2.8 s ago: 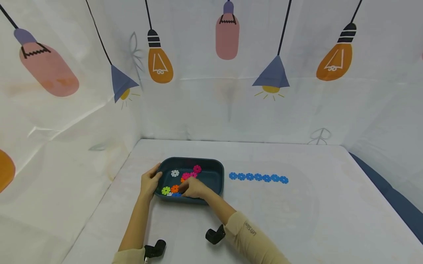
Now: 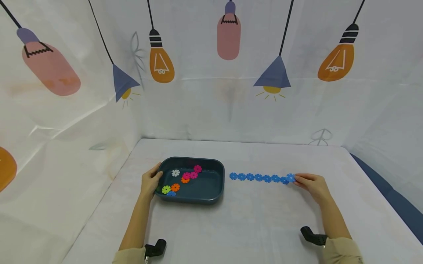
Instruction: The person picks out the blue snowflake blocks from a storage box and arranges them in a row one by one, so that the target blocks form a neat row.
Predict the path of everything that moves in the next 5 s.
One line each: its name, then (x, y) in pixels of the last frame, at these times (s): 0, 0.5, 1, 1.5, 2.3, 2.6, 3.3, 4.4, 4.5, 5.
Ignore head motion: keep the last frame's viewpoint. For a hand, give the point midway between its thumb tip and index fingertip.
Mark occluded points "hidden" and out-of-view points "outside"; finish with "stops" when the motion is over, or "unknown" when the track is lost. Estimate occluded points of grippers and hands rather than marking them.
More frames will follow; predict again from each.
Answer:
right hand: (297, 178) (305, 182) (302, 181) (301, 176) (242, 164) (218, 166) (181, 185) (160, 196) (159, 196) (170, 189)

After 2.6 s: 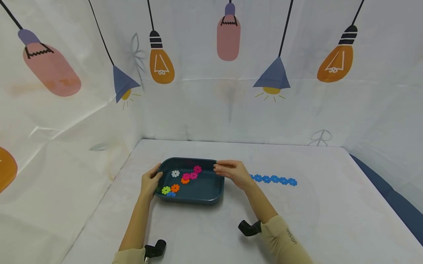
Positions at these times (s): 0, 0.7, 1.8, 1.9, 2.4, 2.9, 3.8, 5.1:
blue snowflake block: (171, 194) (171, 194) hidden hidden (174, 192) (193, 175) (227, 166) (300, 180)
white snowflake block: hidden hidden hidden hidden (170, 190) (187, 179) (187, 187) (187, 187)
right hand: (218, 167) (181, 186) (159, 197) (159, 197) (170, 189) (189, 177) (232, 166) (307, 181)

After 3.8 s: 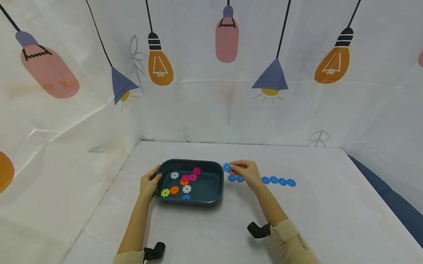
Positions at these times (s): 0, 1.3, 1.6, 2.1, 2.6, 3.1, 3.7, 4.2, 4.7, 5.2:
blue snowflake block: (227, 167) (299, 180) stops
white snowflake block: (186, 188) (186, 188) (186, 188) (186, 188) (186, 188) (186, 188) (186, 188) (172, 195) (167, 192) (162, 190)
right hand: (231, 167) (306, 182) (306, 183) (311, 183) (287, 170) (238, 166) (192, 179) (172, 195) (158, 199) (163, 190)

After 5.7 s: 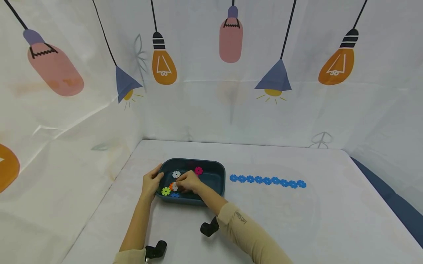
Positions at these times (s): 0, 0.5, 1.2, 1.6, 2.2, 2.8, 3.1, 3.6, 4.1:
blue snowflake block: (174, 195) (174, 190) (174, 184) (194, 173) (250, 168) (296, 175) (309, 181) stops
white snowflake block: (174, 186) (172, 189) (168, 194) stops
right hand: (174, 186) (166, 198) (175, 184) (198, 173) (256, 168) (303, 176) (316, 182) (320, 184) (323, 183)

